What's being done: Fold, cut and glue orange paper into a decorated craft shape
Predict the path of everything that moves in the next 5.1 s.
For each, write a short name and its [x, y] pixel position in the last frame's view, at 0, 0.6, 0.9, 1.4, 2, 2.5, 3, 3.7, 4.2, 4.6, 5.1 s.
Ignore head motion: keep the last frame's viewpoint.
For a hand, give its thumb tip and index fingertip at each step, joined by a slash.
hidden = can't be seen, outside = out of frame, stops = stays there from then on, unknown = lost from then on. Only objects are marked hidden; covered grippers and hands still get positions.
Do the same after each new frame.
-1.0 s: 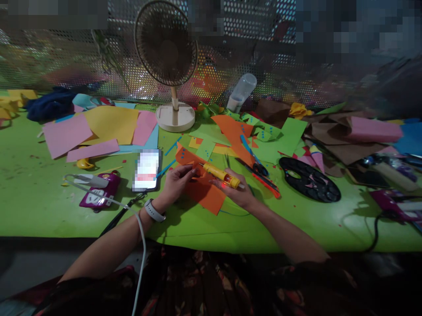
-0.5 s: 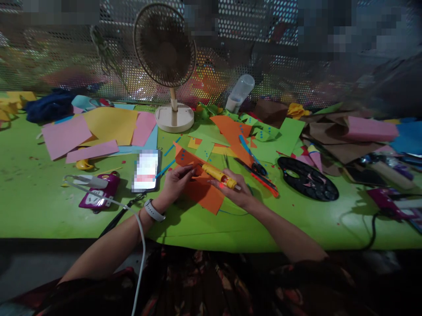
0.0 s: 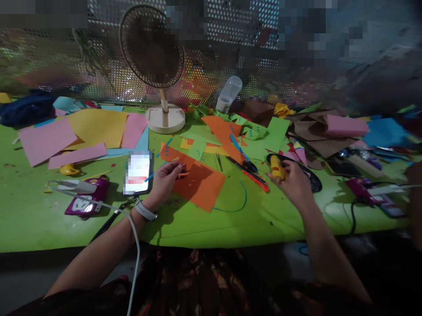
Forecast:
yellow hot glue gun: [277, 168] [285, 172] [289, 175] stops
metal tweezers: [219, 162] [219, 162] [218, 159] [217, 146] [215, 152] [209, 150] [210, 152] [217, 147] [227, 139] [224, 141] [205, 151]
left hand: [185, 166]/[183, 164] [184, 165]/[182, 163] [184, 165]/[181, 164] [183, 165]/[181, 164] [184, 165]/[181, 163] [183, 165]/[182, 165] [183, 165]/[182, 164] [184, 165]/[182, 164] [183, 165]/[181, 164] [183, 165]/[180, 164] [176, 161]/[172, 160]
right hand: [268, 171]/[281, 162] [264, 166]/[265, 165] [216, 163]/[213, 154] [212, 150]/[211, 146] [210, 152]/[211, 155] [205, 147]/[204, 150] [205, 150]/[204, 153] [209, 150]/[211, 153] [218, 143]/[219, 148] [213, 145]/[217, 149] [199, 151]/[199, 154]

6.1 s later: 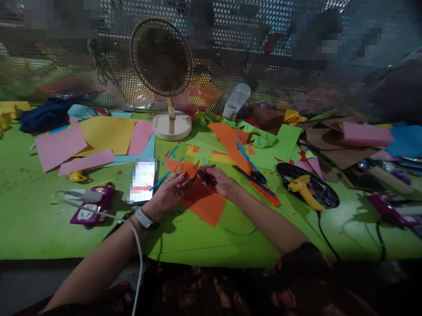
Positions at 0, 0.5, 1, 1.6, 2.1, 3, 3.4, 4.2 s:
orange paper cutout with blue dots: [183, 167] [197, 181] [197, 176] [197, 175] [196, 175] [193, 173] [190, 171] [187, 173]
metal tweezers: [206, 169] [224, 153] [216, 160] [216, 161] [215, 161] [217, 160] [223, 159] [213, 173]
left hand: [185, 175]/[182, 174] [198, 202]/[199, 198] [199, 191]/[199, 189] [197, 189]/[197, 186] [197, 188]/[196, 185] [195, 185]/[194, 182] [195, 181]/[194, 177] [195, 181]/[194, 179]
right hand: [200, 168]/[201, 170] [225, 145]/[222, 149] [213, 157]/[210, 159] [211, 160]/[207, 162] [211, 161]/[207, 162] [213, 155]/[211, 161] [217, 156]/[213, 160] [211, 168]/[206, 172]

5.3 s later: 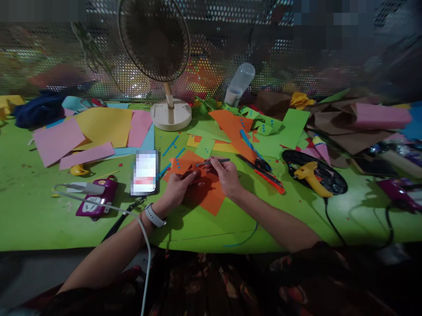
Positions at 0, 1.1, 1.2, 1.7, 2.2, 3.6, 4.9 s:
metal tweezers: [214, 162] [215, 163] [215, 162] [214, 163] [227, 155] [225, 146] [226, 151]
right hand: [210, 158]/[207, 161] [211, 158]/[207, 161] [211, 158]/[208, 161] [211, 159]/[206, 162] [224, 153]/[216, 148] [217, 155]/[215, 146] [221, 150]/[218, 152]

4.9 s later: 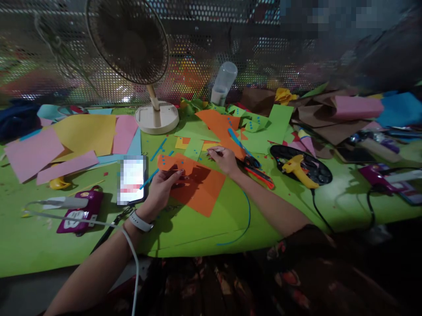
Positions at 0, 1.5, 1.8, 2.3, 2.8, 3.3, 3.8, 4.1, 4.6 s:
metal tweezers: [215, 152] [210, 157] stops
right hand: [209, 151]/[207, 153] [204, 156]/[202, 157] stops

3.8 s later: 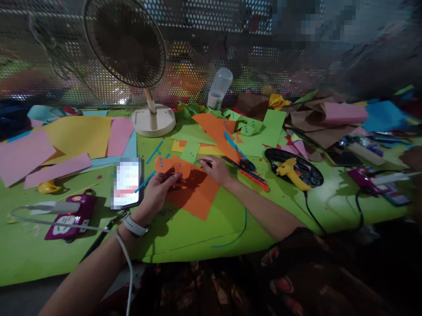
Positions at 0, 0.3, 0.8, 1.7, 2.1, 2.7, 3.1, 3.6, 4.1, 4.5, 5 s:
orange paper cutout with blue dots: [173, 166] [173, 167] [173, 167] [172, 166] [172, 166] [172, 166] [172, 167] [172, 167] [170, 166] [155, 150] [172, 133]
metal tweezers: [205, 162] [205, 162] [206, 161] [200, 138] stops
left hand: [181, 175]/[178, 173] [180, 175]/[178, 173] [180, 176]/[179, 172] [179, 175]/[178, 174] [179, 175]/[178, 173] [179, 175]/[178, 173] [179, 175]/[179, 173] [179, 175]/[178, 173] [177, 174]/[175, 172] [157, 152]/[156, 152] [174, 134]/[175, 135]
right hand: [200, 161]/[198, 161] [200, 161]/[197, 161] [200, 161]/[197, 161] [195, 136]/[193, 140] [193, 137]/[193, 142] [193, 136]/[191, 142] [192, 137]/[191, 142] [191, 137]/[191, 142] [191, 137]/[190, 143] [191, 137]/[191, 141] [192, 137]/[192, 138]

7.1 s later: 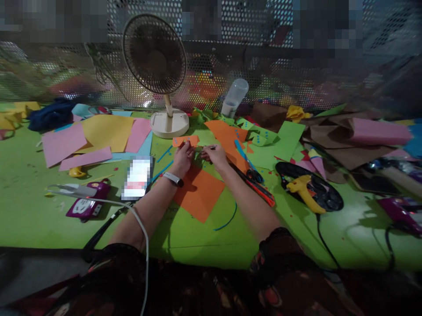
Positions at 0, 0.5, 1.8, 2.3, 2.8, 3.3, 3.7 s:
orange paper cutout with blue dots: [186, 141] [187, 142] [188, 143] [188, 143] [186, 139] [186, 159] [184, 164]
metal tweezers: [208, 148] [209, 148] [208, 149] [208, 149] [217, 148] [223, 186] [229, 182]
left hand: [190, 141]/[187, 143] [191, 141]/[187, 143] [193, 141]/[188, 143] [192, 143]/[188, 144] [191, 139]/[187, 141] [189, 162]/[186, 160] [185, 167]/[182, 164]
right hand: [203, 147]/[204, 149] [204, 147]/[206, 148] [203, 147]/[204, 149] [203, 148]/[203, 149] [213, 148]/[213, 147] [219, 186]/[221, 185] [224, 180]/[225, 181]

